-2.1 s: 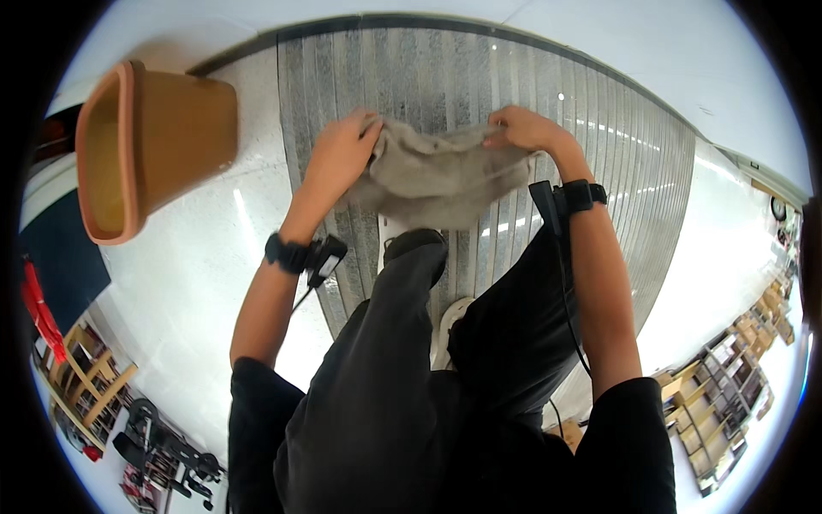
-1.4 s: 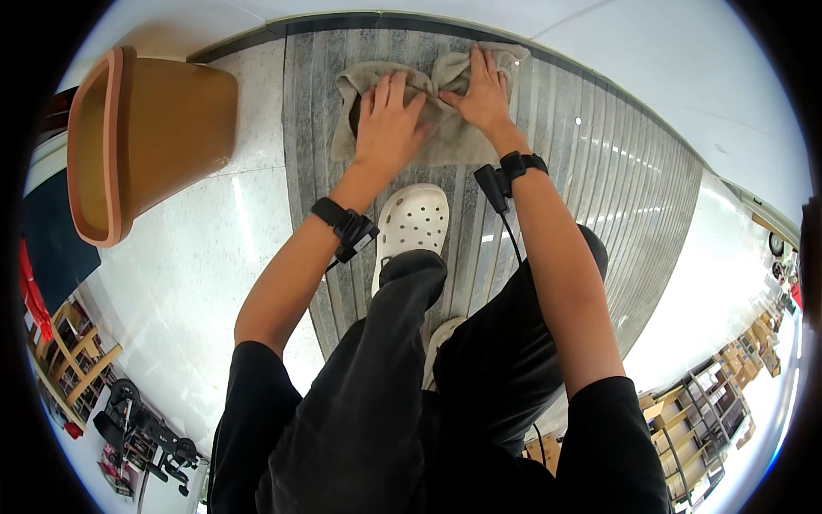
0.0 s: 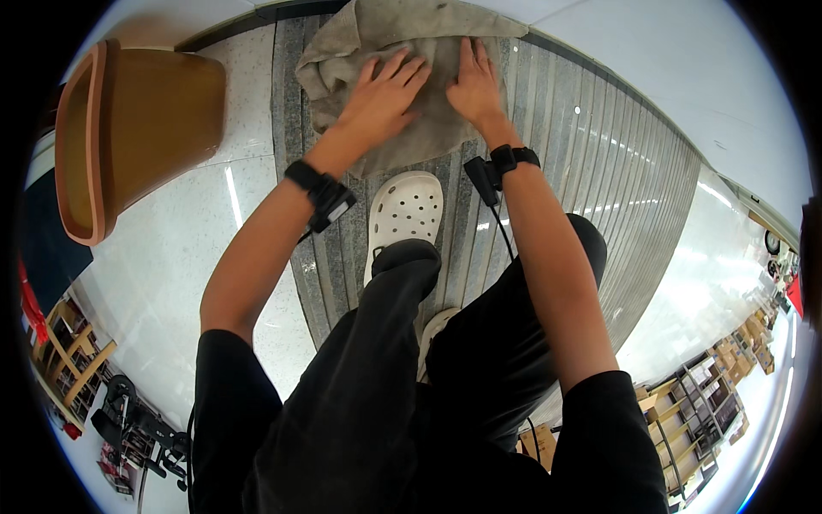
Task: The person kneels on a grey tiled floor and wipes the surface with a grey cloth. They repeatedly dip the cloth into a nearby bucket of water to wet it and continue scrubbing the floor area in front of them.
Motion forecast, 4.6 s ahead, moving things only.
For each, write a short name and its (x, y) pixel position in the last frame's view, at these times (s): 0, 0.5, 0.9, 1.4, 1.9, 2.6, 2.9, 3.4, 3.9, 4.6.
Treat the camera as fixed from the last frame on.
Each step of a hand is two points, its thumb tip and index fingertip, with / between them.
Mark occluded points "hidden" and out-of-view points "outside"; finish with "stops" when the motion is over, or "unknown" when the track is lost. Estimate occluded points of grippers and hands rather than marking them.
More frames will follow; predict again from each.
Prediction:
grey cloth: (417, 80) (408, 68) (409, 74) (412, 103) (111, 76) hidden hidden hidden (407, 157) (418, 114)
left hand: (414, 109)/(427, 66) (427, 94)/(440, 56) (417, 119)/(438, 96) (420, 150)/(440, 135) unknown
right hand: (452, 76)/(465, 37) (442, 88)/(459, 58) (451, 123)/(458, 89) (456, 156)/(457, 129) unknown

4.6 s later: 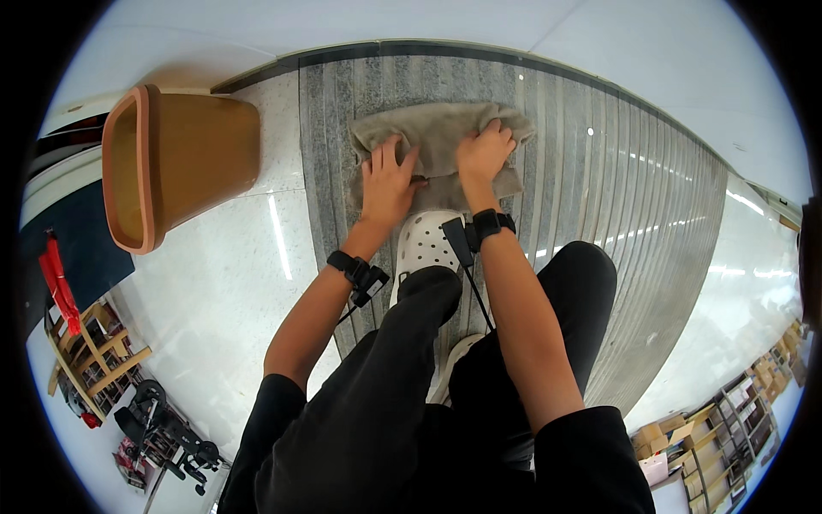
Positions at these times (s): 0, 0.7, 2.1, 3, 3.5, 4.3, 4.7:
grey cloth: (437, 148) (415, 113) (346, 109) (423, 124) (466, 143) (541, 253) (537, 244)
left hand: (416, 184)/(417, 149) (387, 158)/(398, 132) (347, 152)/(341, 120) (410, 139)/(412, 102) (450, 162)/(467, 123) (515, 276)/(542, 269) (526, 259)/(554, 262)
right hand: (467, 133)/(496, 122) (436, 94)/(440, 72) (362, 87)/(348, 72) (436, 151)/(472, 129) (475, 166)/(512, 154) (549, 286)/(547, 288) (543, 273)/(549, 289)

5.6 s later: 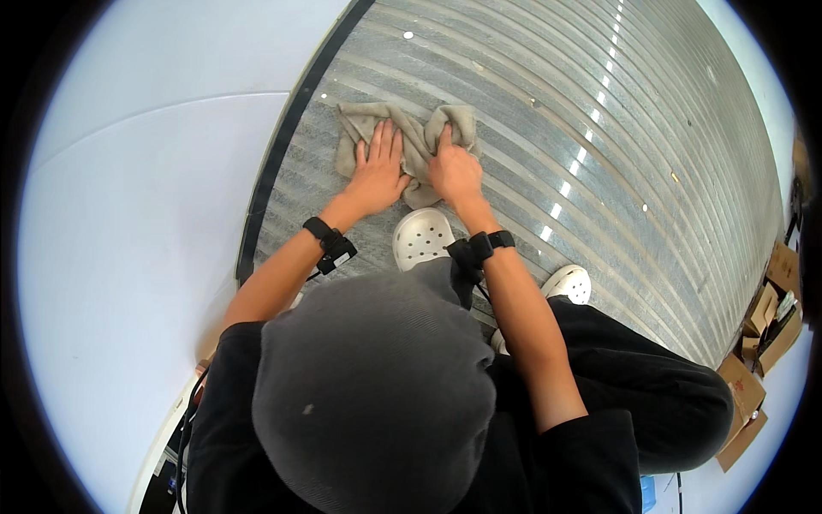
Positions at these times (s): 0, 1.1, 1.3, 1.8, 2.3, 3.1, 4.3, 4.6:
grey cloth: (411, 141) (397, 128) (388, 126) (365, 115) (351, 153) (347, 147) (355, 149) (350, 139)
left hand: (407, 177)/(398, 132) (412, 175)/(393, 134) (404, 166)/(380, 130) (395, 152)/(373, 121) (354, 193)/(342, 168) (365, 170)/(339, 148) (360, 167)/(330, 144) (364, 165)/(332, 142)
right hand: (438, 160)/(451, 126) (422, 118)/(391, 101) (398, 110)/(368, 93) (368, 99)/(352, 73) (365, 145)/(350, 116) (365, 138)/(360, 100) (364, 134)/(355, 111) (366, 114)/(369, 82)

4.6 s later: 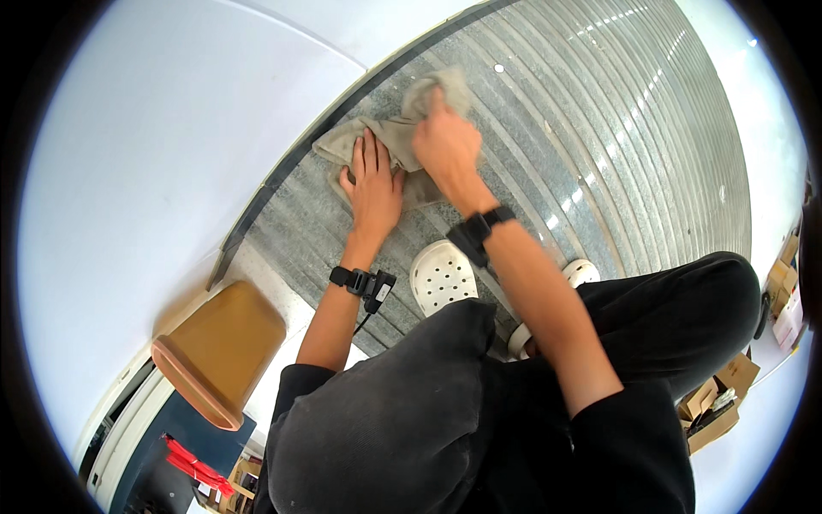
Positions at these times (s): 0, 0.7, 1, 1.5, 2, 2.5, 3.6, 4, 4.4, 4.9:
grey cloth: (401, 144) (427, 112) (425, 114) (422, 127) (417, 127) (430, 125) (425, 127) (437, 150) (440, 166) (451, 154)
left hand: (401, 175)/(380, 139) (434, 134)/(410, 94) (422, 120)/(410, 88) (422, 140)/(395, 107) (425, 140)/(402, 103) (429, 140)/(411, 106) (423, 137)/(412, 125) (426, 147)/(419, 143) (429, 152)/(421, 150) (430, 149)/(429, 130)
right hand: (430, 128)/(445, 96) (442, 96)/(446, 68) (437, 84)/(428, 57) (449, 107)/(448, 87) (428, 98)/(411, 78) (454, 81)/(447, 63) (428, 99)/(415, 74) (461, 134)/(464, 109) (458, 151)/(471, 142) (494, 128)/(518, 113)

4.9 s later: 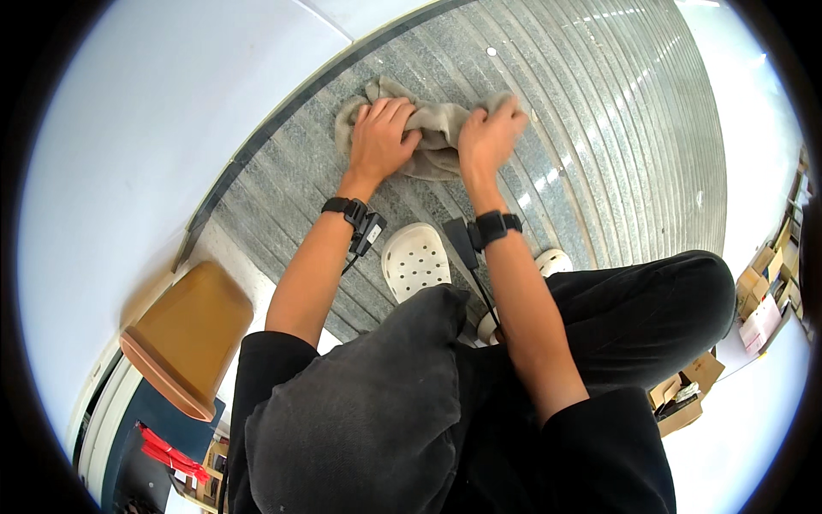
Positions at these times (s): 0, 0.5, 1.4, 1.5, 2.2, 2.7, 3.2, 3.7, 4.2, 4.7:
grey cloth: (433, 134) (413, 123) (427, 103) (427, 107) (423, 117) (423, 135) (376, 135) (138, 409) (135, 423) (138, 416)
left hand: (411, 127)/(411, 108) (414, 129)/(407, 115) (427, 130)/(419, 100) (425, 134)/(420, 101) (416, 133)/(413, 104) (415, 159)/(421, 130) (339, 168)/(322, 149) (129, 454)/(118, 453) (130, 469)/(120, 468) (130, 462)/(118, 465)
right hand: (480, 111)/(507, 98) (429, 88)/(460, 62) (435, 61)/(425, 31) (435, 68)/(426, 39) (428, 89)/(421, 68) (439, 123)/(443, 117) (347, 92)/(359, 78) (106, 428)/(104, 396) (136, 395)/(129, 374) (118, 354)/(112, 365)

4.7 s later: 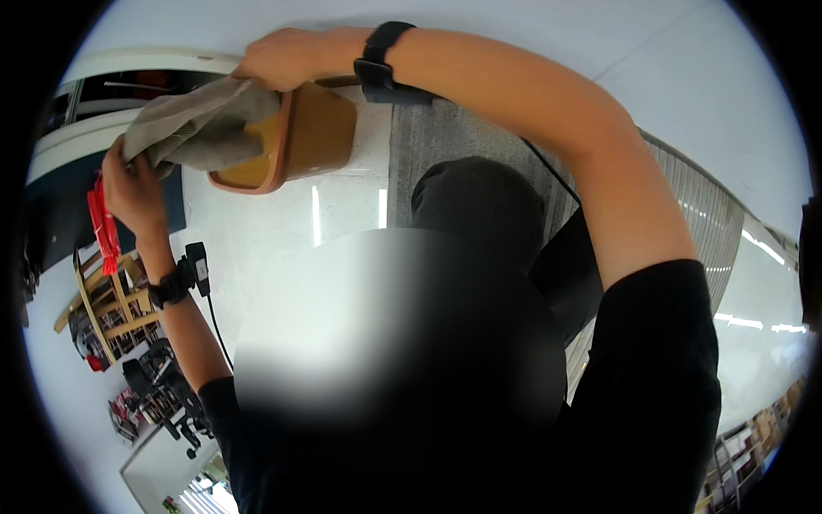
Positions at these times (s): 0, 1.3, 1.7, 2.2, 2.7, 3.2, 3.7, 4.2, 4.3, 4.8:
grey cloth: (199, 126) (545, 197) (548, 189) (555, 170) (555, 181) (558, 160) (561, 162) (558, 188) (557, 187) (511, 145)
left hand: (128, 151)/(117, 137) (521, 210)/(537, 181) (530, 201)/(548, 172) (537, 196)/(550, 169) (535, 189)/(553, 171) (553, 151)/(568, 138) (553, 160)/(568, 144) (543, 179)/(563, 170) (538, 177)/(557, 169) (487, 137)/(508, 123)
right hand: (258, 72)/(229, 74) (567, 197)/(588, 208) (579, 185)/(598, 180) (574, 156)/(577, 136) (578, 175)/(584, 174) (596, 132)/(603, 131) (591, 146)/(605, 137) (586, 191)/(599, 192) (587, 186)/(599, 189) (540, 130)/(564, 120)

